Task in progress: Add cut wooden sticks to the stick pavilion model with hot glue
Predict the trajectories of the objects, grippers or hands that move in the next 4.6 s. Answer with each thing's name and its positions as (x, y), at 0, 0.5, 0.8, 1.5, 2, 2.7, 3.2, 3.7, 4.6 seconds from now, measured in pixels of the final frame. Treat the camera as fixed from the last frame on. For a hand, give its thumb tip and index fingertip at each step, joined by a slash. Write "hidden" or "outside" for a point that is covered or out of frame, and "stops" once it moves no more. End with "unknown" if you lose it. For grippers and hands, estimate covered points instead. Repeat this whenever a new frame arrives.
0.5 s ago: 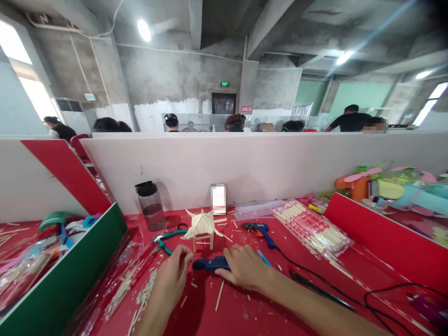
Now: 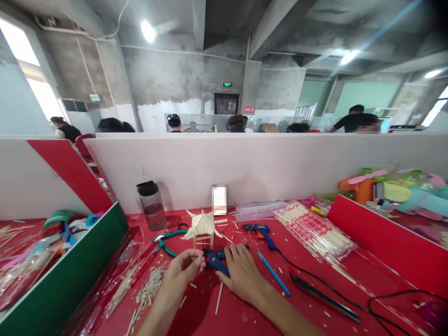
short cut wooden stick: (203, 256) (208, 245) (212, 235) stops
left hand: (204, 258)/(202, 256) (210, 246)/(208, 249) (214, 236)/(213, 240) stops
right hand: (218, 271)/(225, 249) (231, 242)/(231, 248) (224, 223)/(216, 221) (217, 235)/(214, 229) (217, 235)/(216, 232) (218, 234)/(216, 232) stops

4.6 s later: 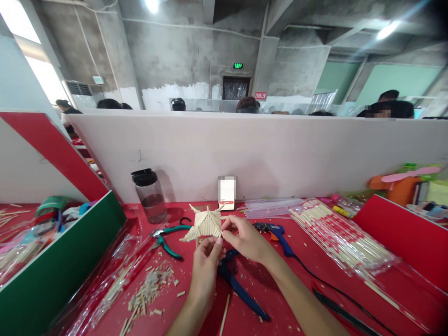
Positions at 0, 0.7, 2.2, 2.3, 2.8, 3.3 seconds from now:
short cut wooden stick: (220, 237) (220, 237) (219, 237) (219, 236) (221, 238) (227, 249)
left hand: (222, 239)/(221, 241) (223, 238)/(221, 240) (223, 239)/(220, 240) (224, 239)/(221, 240) (224, 241)/(222, 243) (228, 250)/(228, 258)
right hand: (224, 233)/(224, 233) (222, 234)/(223, 233) (226, 228)/(224, 232) (226, 228)/(223, 231) (228, 227)/(225, 229) (243, 215)/(232, 204)

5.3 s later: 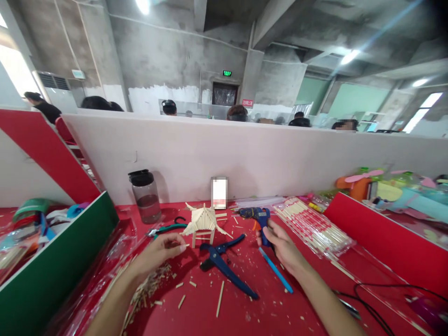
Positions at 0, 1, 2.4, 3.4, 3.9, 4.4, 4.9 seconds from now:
blue hot glue gun: (257, 216) (246, 251) (246, 248) (250, 245) (246, 246) (246, 247) (243, 249)
short cut wooden stick: (187, 245) (208, 251) stops
left hand: (190, 248)/(183, 253) (210, 251)/(203, 258) stops
right hand: (261, 229)/(256, 228) (243, 255)/(245, 261) (243, 252)/(246, 256) (245, 250)/(246, 252) (242, 250)/(245, 254) (244, 251)/(243, 252) (239, 253)/(241, 254)

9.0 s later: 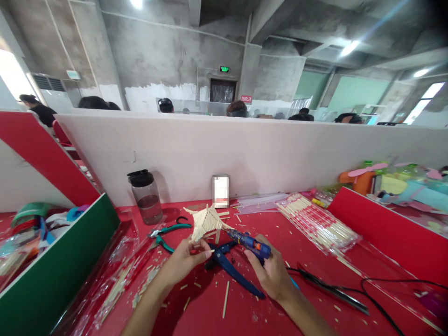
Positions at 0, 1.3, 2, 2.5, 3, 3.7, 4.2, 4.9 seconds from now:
blue hot glue gun: (252, 245) (279, 243) (259, 218) (261, 218) (262, 218) (261, 218) stops
short cut wooden stick: (212, 251) (206, 245) (211, 268) (225, 259) (221, 244) (221, 243) (218, 239) (218, 238)
left hand: (214, 251)/(208, 257) (208, 246)/(202, 252) (211, 267)/(208, 271) (226, 258)/(220, 262) (225, 243)/(217, 252) (223, 243)/(217, 252) (221, 239)/(216, 248) (221, 239)/(216, 247)
right hand: (249, 249)/(251, 256) (276, 258)/(273, 254) (264, 231)/(265, 228) (266, 230)/(266, 221) (268, 230)/(267, 220) (269, 230)/(266, 216) (267, 230)/(264, 217) (266, 230)/(263, 216)

